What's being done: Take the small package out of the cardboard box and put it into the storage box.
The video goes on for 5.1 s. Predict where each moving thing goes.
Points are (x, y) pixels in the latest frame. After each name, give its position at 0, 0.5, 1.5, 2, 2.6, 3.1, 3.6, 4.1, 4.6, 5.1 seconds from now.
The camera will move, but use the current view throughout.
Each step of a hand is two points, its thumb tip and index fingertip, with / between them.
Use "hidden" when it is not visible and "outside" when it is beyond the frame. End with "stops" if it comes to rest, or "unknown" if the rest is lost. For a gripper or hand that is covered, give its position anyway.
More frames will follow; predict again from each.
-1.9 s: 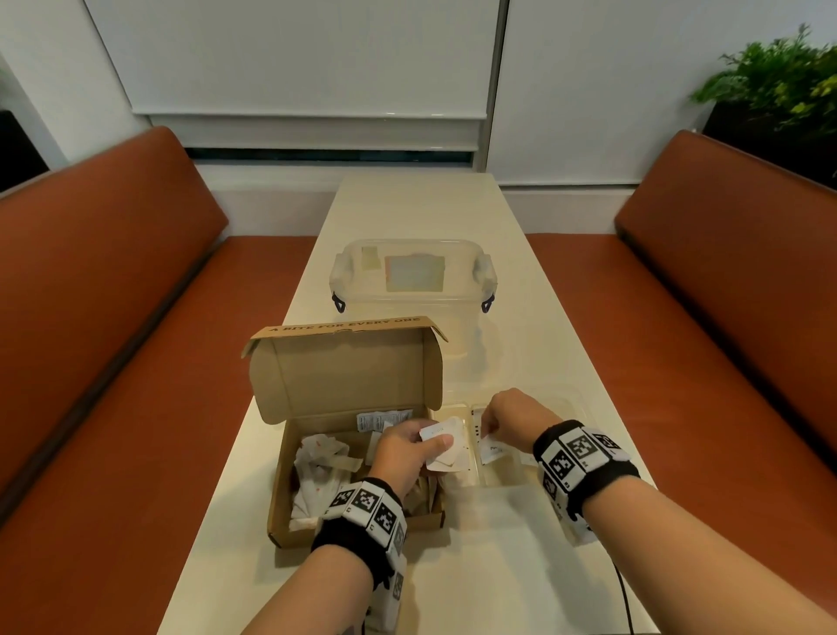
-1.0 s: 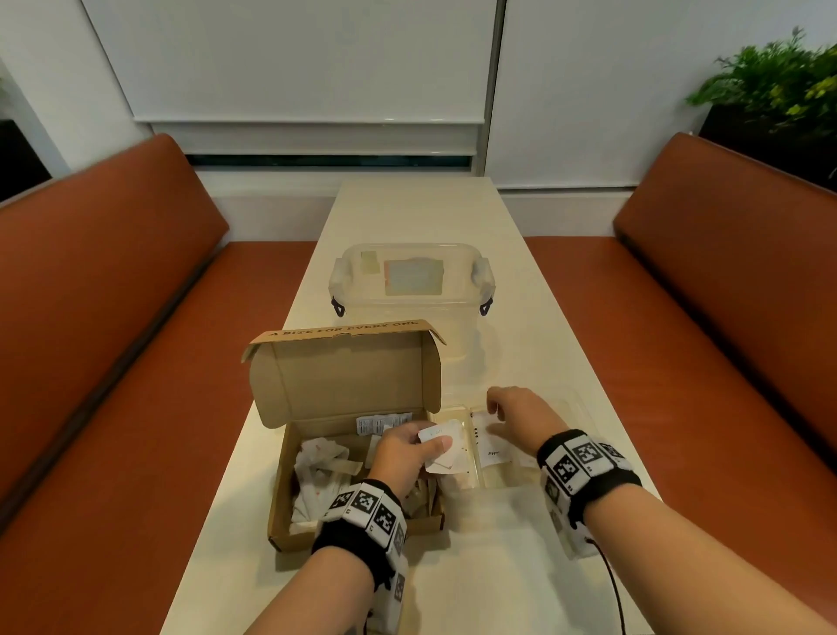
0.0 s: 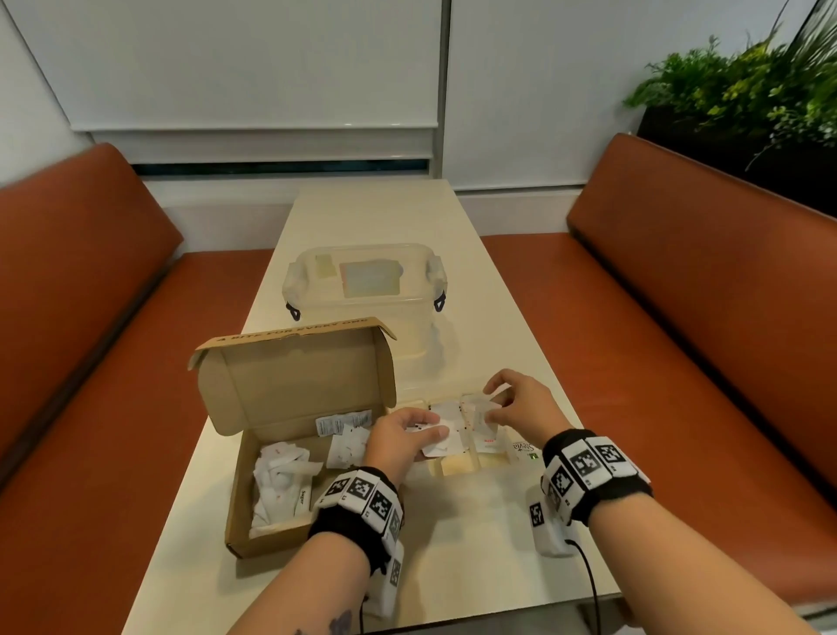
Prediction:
small stack of white packets: (442, 437) (435, 440) (431, 444) (431, 443) (426, 432) (438, 429) (433, 434) (430, 436) stops
small white packet with red print: hidden hidden hidden hidden hidden hidden (464, 408) (487, 449) (485, 447) (481, 444)
left hand: (446, 427)/(439, 417) (436, 429)/(429, 419) (436, 432)/(429, 422) (437, 433)/(429, 423) (419, 413)/(428, 414) (435, 427)/(433, 409) (431, 437)/(431, 417) (428, 437)/(428, 418) (429, 440)/(429, 421) (430, 444)/(431, 423)
right hand: (493, 417)/(487, 403) (496, 417)/(478, 418) (495, 428)/(476, 421) (493, 429)/(474, 414) (437, 415)/(443, 422) (444, 422)/(456, 420) (464, 406)/(467, 408) (495, 444)/(489, 443) (493, 439)/(485, 439) (488, 446)/(483, 438)

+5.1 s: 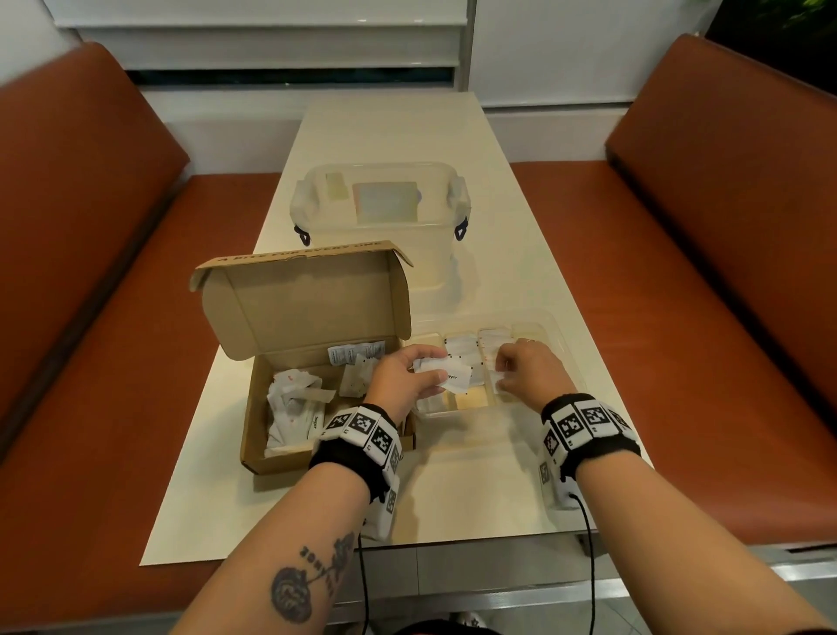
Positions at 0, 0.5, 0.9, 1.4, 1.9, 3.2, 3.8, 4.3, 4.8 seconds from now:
small stack of white packets: (446, 374) (446, 375) (444, 373) (444, 372) (439, 366) stops
small white packet: hidden hidden hidden (478, 356) (468, 378) (468, 377) (468, 377) hidden hidden
small white packet: hidden hidden hidden hidden hidden hidden (475, 347) (466, 377) (465, 379)
left hand: (446, 378)/(448, 357) (446, 377)/(448, 357) (450, 374)/(447, 357) (451, 378)/(449, 354) (443, 370)/(442, 348) (446, 365)/(440, 348) (425, 355)/(431, 344) stops
right hand: (505, 383)/(500, 374) (504, 382)/(507, 377) (463, 360)/(473, 373) (491, 350)/(497, 349) (471, 365)/(472, 367) (449, 347)/(464, 357) (490, 349)/(488, 339) (471, 371)/(473, 366) (466, 369)/(469, 367)

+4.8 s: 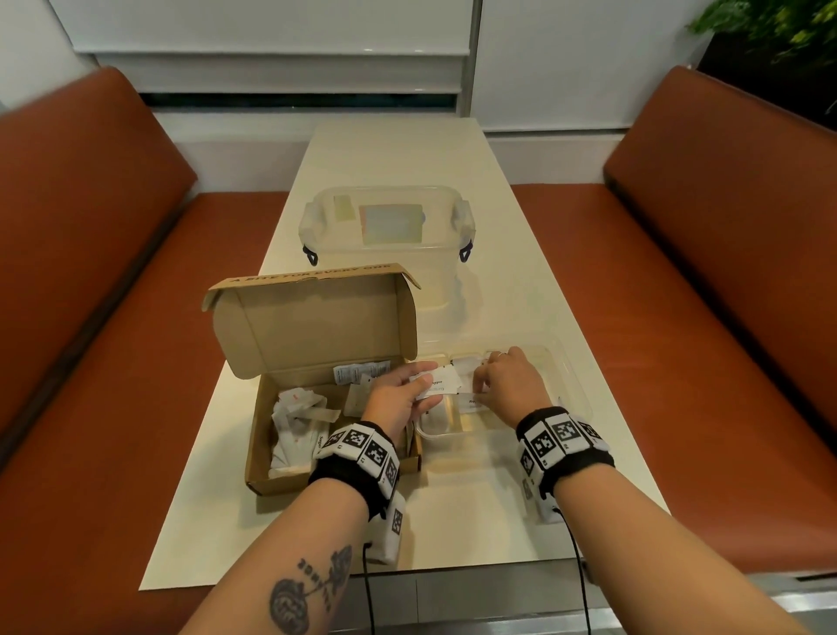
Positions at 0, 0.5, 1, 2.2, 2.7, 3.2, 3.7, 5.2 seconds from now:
right hand: (471, 389)/(474, 388) (484, 385)/(482, 375) (460, 367)/(470, 375) (478, 383)/(478, 385) (476, 393)/(480, 392) (471, 399)/(474, 395) (470, 351)/(475, 366) (486, 366)/(489, 363)

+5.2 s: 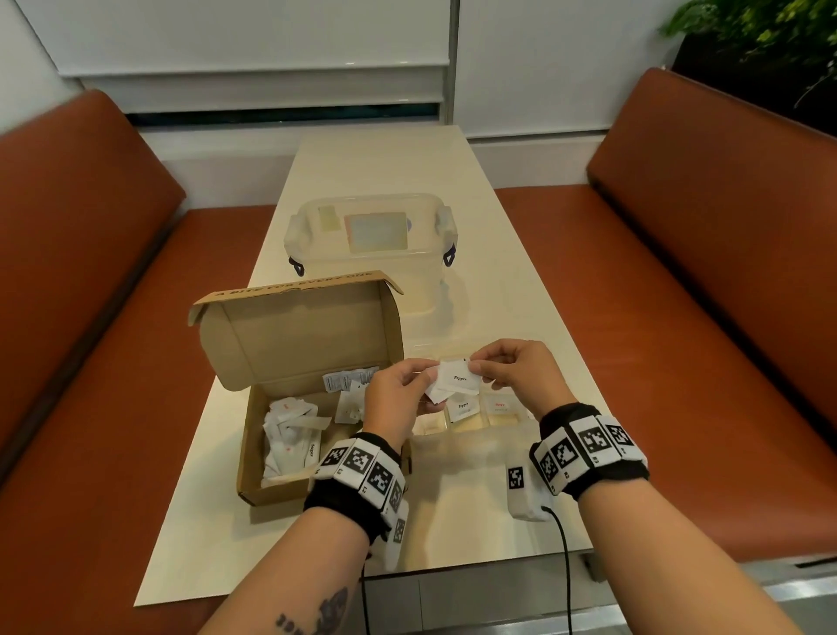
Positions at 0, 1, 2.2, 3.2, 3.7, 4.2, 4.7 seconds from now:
small stack of white packets: (442, 385) (435, 390) (432, 386) (426, 397) (428, 396) hidden hidden
small white packet: (459, 378) (462, 405) (463, 409) hidden hidden hidden hidden
small white packet: hidden hidden hidden hidden hidden (462, 382) (462, 405)
left hand: (432, 373)/(438, 365) (418, 381)/(427, 378) (428, 372)/(425, 370) (411, 388)/(419, 384) (416, 388)/(426, 384) (401, 400)/(399, 391) (405, 404)/(403, 398)
right hand: (471, 367)/(474, 363) (469, 393)/(465, 394) (441, 380)/(446, 375) (471, 402)/(467, 399) (445, 368)/(453, 374) (470, 375)/(471, 378) (474, 404)/(473, 401)

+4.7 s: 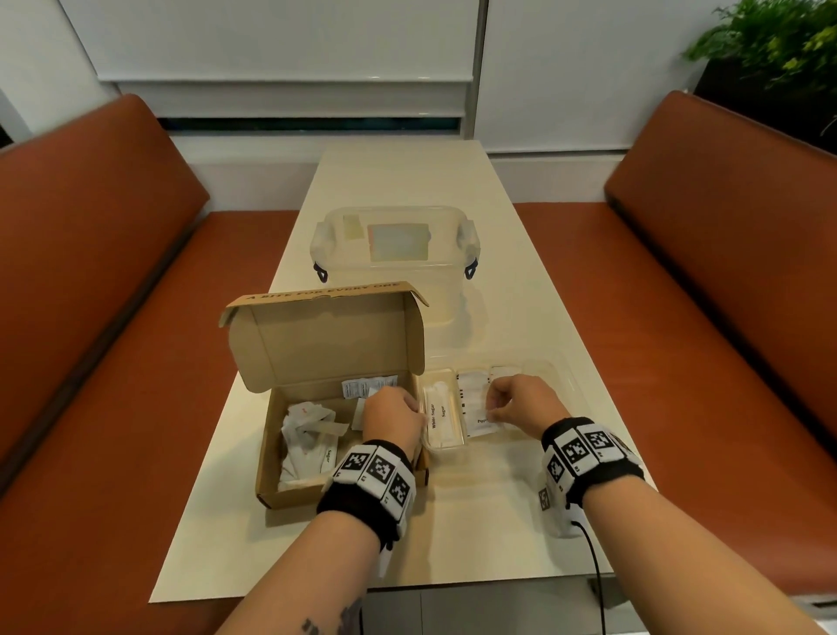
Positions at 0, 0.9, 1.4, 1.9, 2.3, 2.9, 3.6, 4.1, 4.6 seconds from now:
loose bunch of white packets: (309, 440) (309, 440) (309, 440) (309, 440) (311, 428) (313, 411) (341, 395) (344, 355) (380, 375)
left hand: (423, 415)/(421, 408) (423, 414)/(424, 411) (423, 414)/(423, 411) (420, 414)/(422, 412) (342, 415)/(307, 404) (347, 435)/(317, 415) (325, 403)/(324, 398) (340, 348)/(339, 343) (388, 384)/(388, 382)
right hand: (491, 418)/(492, 415) (472, 437)/(464, 409) (467, 425)/(461, 397) (474, 424)/(471, 403) (414, 398)/(431, 394) (381, 432)/(388, 430) (391, 416)/(398, 420) (380, 383)/(390, 383) (394, 390)/(398, 371)

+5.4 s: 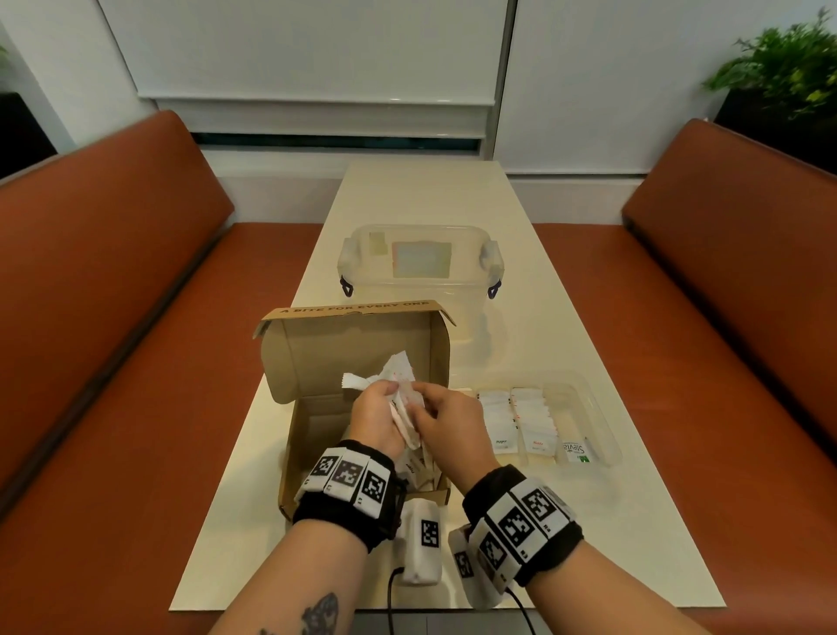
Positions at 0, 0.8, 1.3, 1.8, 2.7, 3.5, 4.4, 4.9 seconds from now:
loose bunch of white packets: (394, 388) (412, 395) (412, 398) (415, 396) (441, 406) stops
small white packet with red print: hidden hidden hidden hidden (539, 421) (531, 437) stops
left hand: (398, 386)/(408, 387) (416, 407)/(426, 407) (398, 371)/(438, 386) (428, 384)/(436, 393) (448, 394)/(450, 406) (454, 399)/(456, 407) (449, 399)/(450, 410) (447, 401)/(448, 411)
right hand: (410, 397)/(400, 379) (436, 381)/(431, 382) (429, 386)/(425, 385) (445, 379)/(444, 384) (547, 415)/(543, 416) (552, 435)/(540, 432) stops

